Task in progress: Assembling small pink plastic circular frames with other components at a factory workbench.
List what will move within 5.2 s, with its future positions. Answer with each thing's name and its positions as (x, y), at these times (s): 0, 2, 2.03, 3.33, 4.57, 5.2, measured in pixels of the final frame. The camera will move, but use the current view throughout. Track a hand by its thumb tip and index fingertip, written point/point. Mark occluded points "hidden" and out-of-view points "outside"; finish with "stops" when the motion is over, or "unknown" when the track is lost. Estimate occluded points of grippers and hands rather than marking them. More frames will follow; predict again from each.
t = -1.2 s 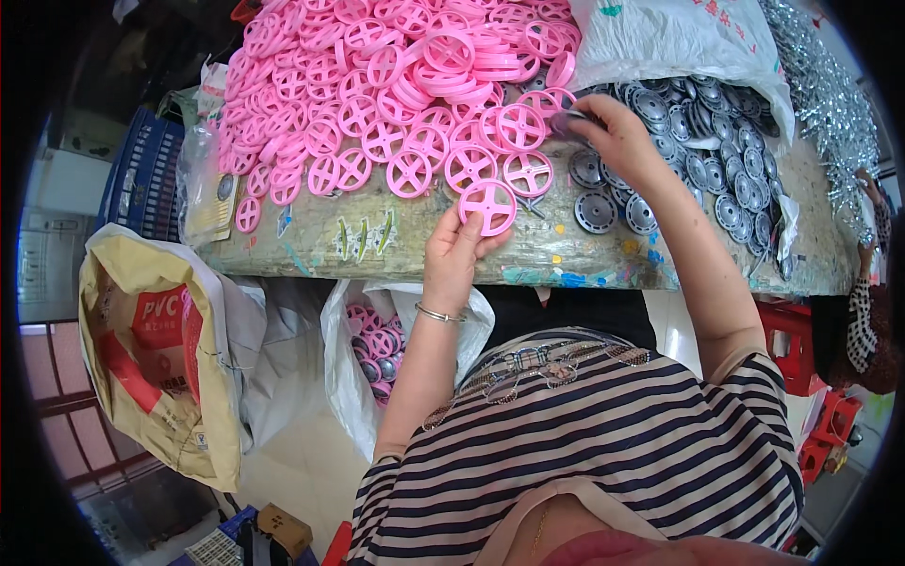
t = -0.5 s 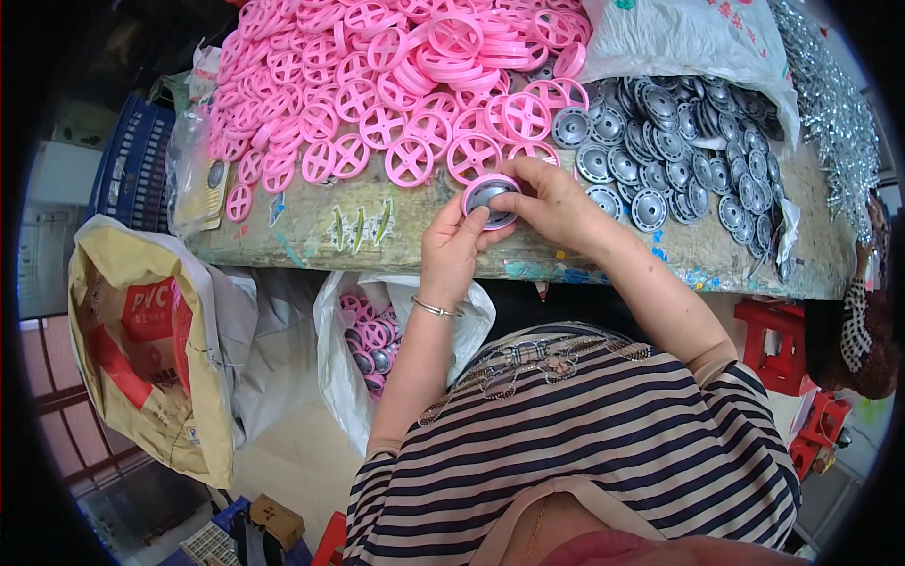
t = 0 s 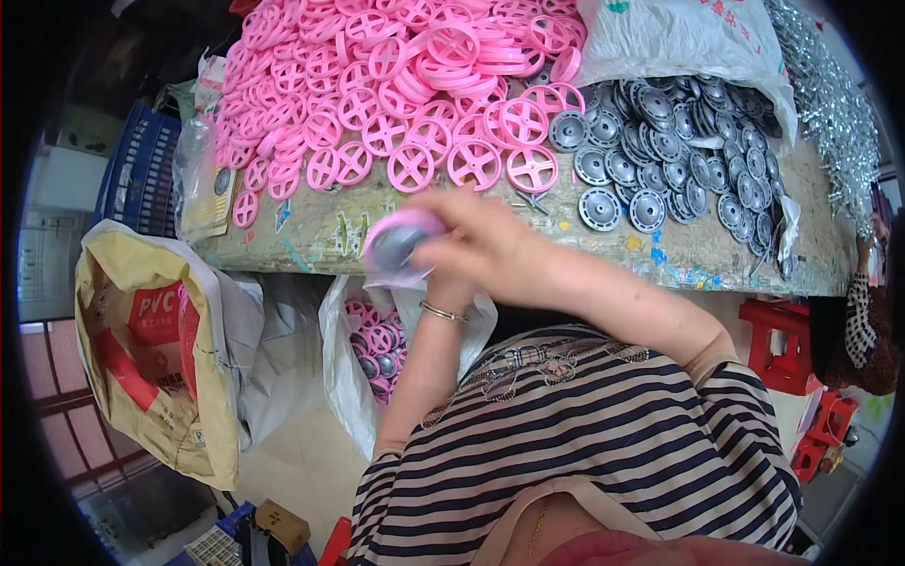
pink plastic spoked wheel: (532, 168) (498, 204) (498, 203) hidden hidden hidden
grey round hubcap: (568, 130) (495, 199) (498, 202) hidden hidden hidden
pink plastic spoked wheel: (474, 164) (474, 164) (474, 164) (465, 165) (489, 203) (488, 204)
grey round hubcap: hidden hidden hidden hidden (614, 115) (491, 204)
left hand: (485, 220)/(472, 191) (491, 217)/(488, 186) (490, 217)/(488, 187) (447, 212)/(430, 187) (479, 210)/(477, 193) (487, 216)/(480, 184)
right hand: (436, 236)/(430, 198) (515, 213)/(499, 167) (517, 208)/(506, 163) (472, 199)/(468, 145) (596, 129)/(610, 109) (503, 195)/(495, 161)

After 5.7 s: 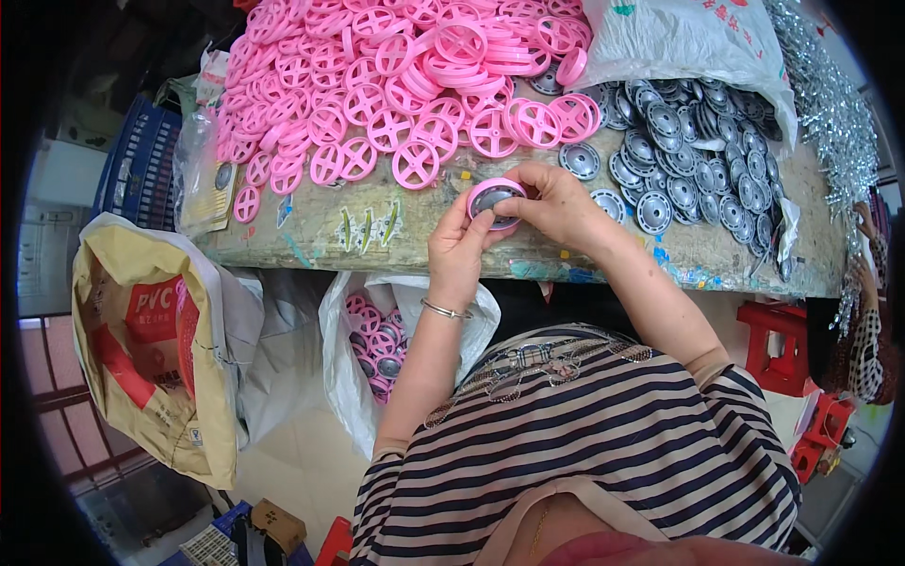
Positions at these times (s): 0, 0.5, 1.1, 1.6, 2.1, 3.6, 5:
pink plastic spoked wheel: (496, 204) (378, 293) hidden hidden hidden hidden hidden
grey round hubcap: (496, 207) (378, 300) hidden hidden hidden hidden hidden
pink plastic spoked wheel: (534, 123) (534, 123) (523, 142) (489, 205) (496, 201) hidden hidden
grey round hubcap: (578, 160) (578, 160) (580, 159) (581, 159) (543, 168) hidden hidden
pink plastic spoked wheel: (416, 164) (416, 164) (416, 164) (416, 164) (416, 164) (412, 166) (491, 201)
left hand: (488, 214)/(485, 184) (476, 219)/(475, 188) (477, 209)/(475, 183) (481, 209)/(481, 196) (489, 212)/(484, 189) (489, 227)/(490, 215) (478, 207)/(482, 189)
right hand: (501, 207)/(498, 190) (435, 242)/(417, 217) (512, 171)/(516, 108) (570, 168)/(574, 144) (545, 174)/(545, 153) (415, 189)/(390, 155) (612, 104)/(614, 90)

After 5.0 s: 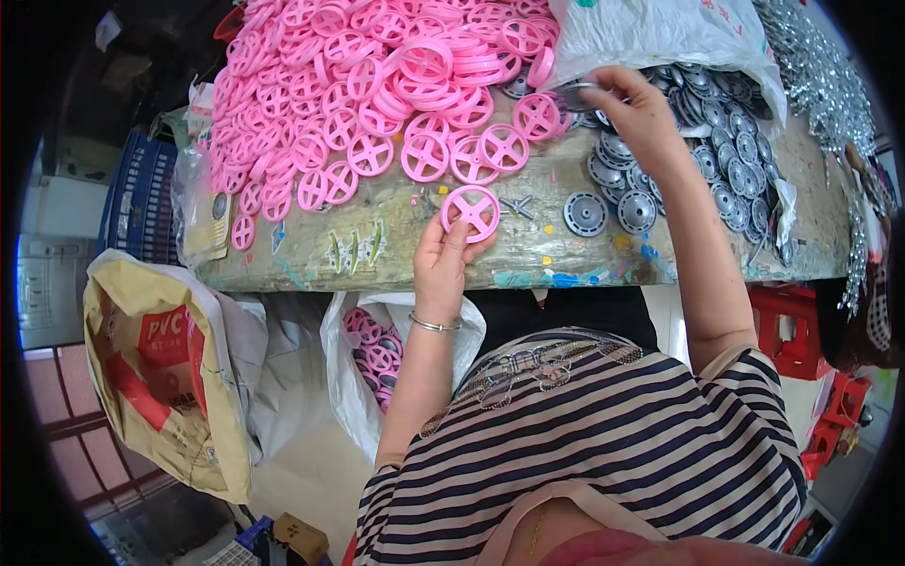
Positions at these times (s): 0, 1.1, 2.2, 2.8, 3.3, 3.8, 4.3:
grey round hubcap: (575, 96) (467, 214) hidden hidden hidden hidden hidden
pink plastic spoked wheel: (474, 160) (474, 160) (482, 233) (466, 219) (467, 220) (433, 243) hidden
grey round hubcap: (585, 214) (585, 214) (585, 214) (508, 210) (471, 222) (438, 243) hidden
left hand: (459, 220)/(464, 201) (487, 234)/(460, 196) (467, 223)/(468, 197) (458, 222)/(461, 194) (469, 228)/(464, 192) (435, 227)/(449, 203) (455, 223)/(462, 201)
right hand: (586, 102)/(587, 87) (470, 209)/(471, 201) (510, 256)/(501, 195) (519, 216)/(507, 183) (483, 223)/(477, 200) (442, 243)/(439, 222) (534, 142)/(536, 89)

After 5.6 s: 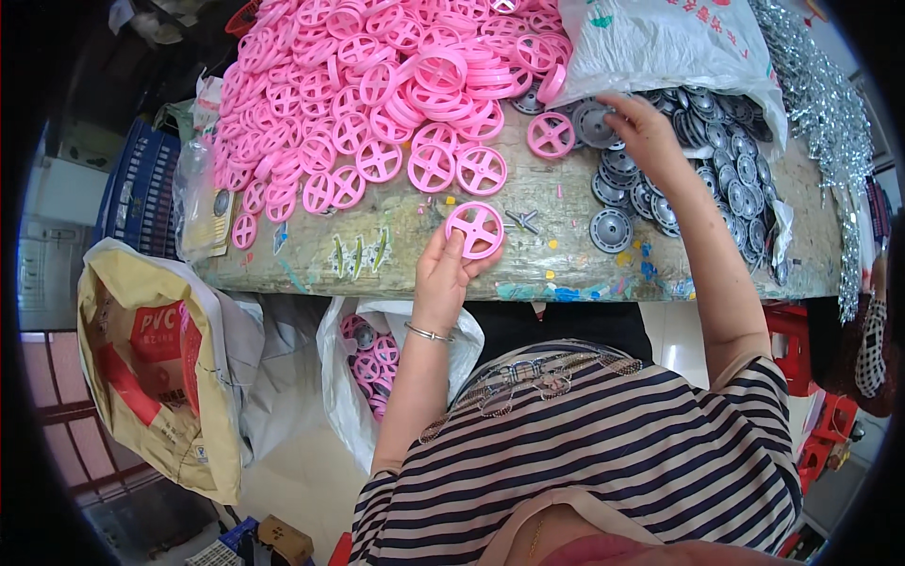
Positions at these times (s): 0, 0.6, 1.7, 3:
grey round hubcap: (597, 123) (579, 170) (493, 226) hidden
right hand: (609, 122)/(604, 101) (582, 186)/(591, 153) (504, 225)/(486, 187) (478, 191)/(480, 145)

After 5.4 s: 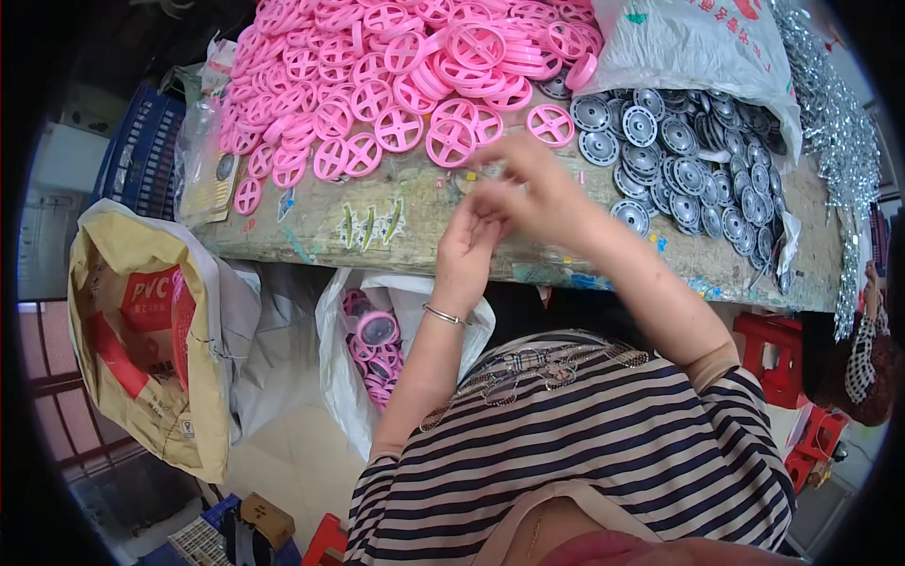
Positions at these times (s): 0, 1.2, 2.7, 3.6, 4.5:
pink plastic spoked wheel: (550, 125) (495, 204) hidden hidden hidden
pink plastic spoked wheel: (477, 45) (477, 45) (474, 40) (484, 209) (497, 204)
grey round hubcap: (598, 146) (598, 146) (598, 146) (602, 143) (515, 204)
left hand: (497, 221)/(487, 185) (489, 216)/(490, 189) (494, 217)/(491, 183) (473, 211)/(482, 190) (495, 214)/(490, 181)
right hand: (481, 196)/(479, 159) (582, 123)/(591, 100) (471, 43)/(487, 10) (573, 160)/(578, 132) (521, 202)/(514, 168)

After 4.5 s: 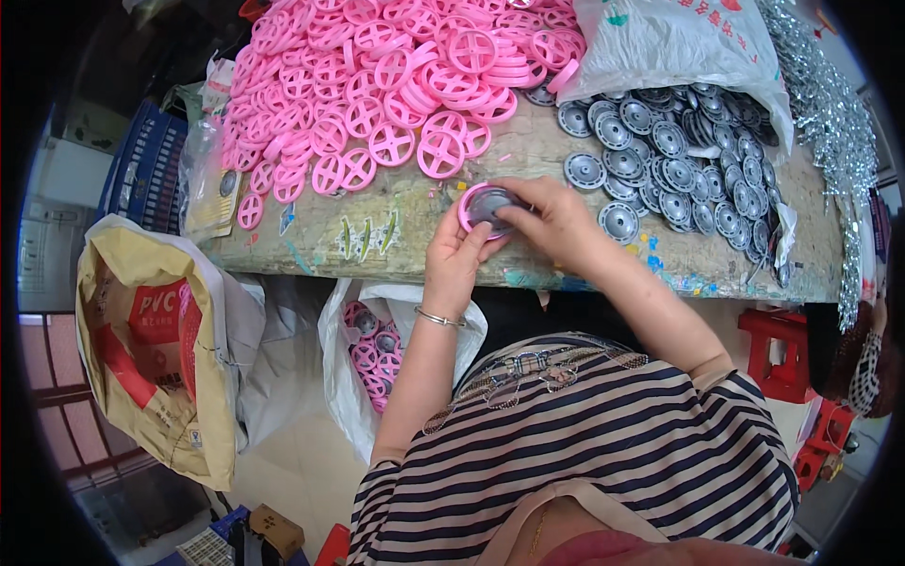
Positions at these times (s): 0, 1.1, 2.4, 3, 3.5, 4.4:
pink plastic spoked wheel: (485, 211) (510, 215) hidden hidden hidden hidden
grey round hubcap: (496, 209) (513, 218) hidden hidden hidden hidden
pink plastic spoked wheel: (440, 154) (440, 154) (434, 151) (489, 213) (494, 210) (436, 241)
grey round hubcap: (584, 171) (584, 171) (584, 171) (580, 169) (497, 212) (436, 240)
left hand: (485, 221)/(479, 189) (495, 225)/(496, 197) (481, 221)/(479, 191) (473, 216)/(484, 203) (488, 222)/(487, 196) (463, 218)/(472, 194)
right hand: (508, 207)/(500, 176) (503, 212)/(500, 203) (454, 159)/(438, 134) (581, 181)/(581, 153) (503, 211)/(502, 187) (453, 224)/(440, 210)

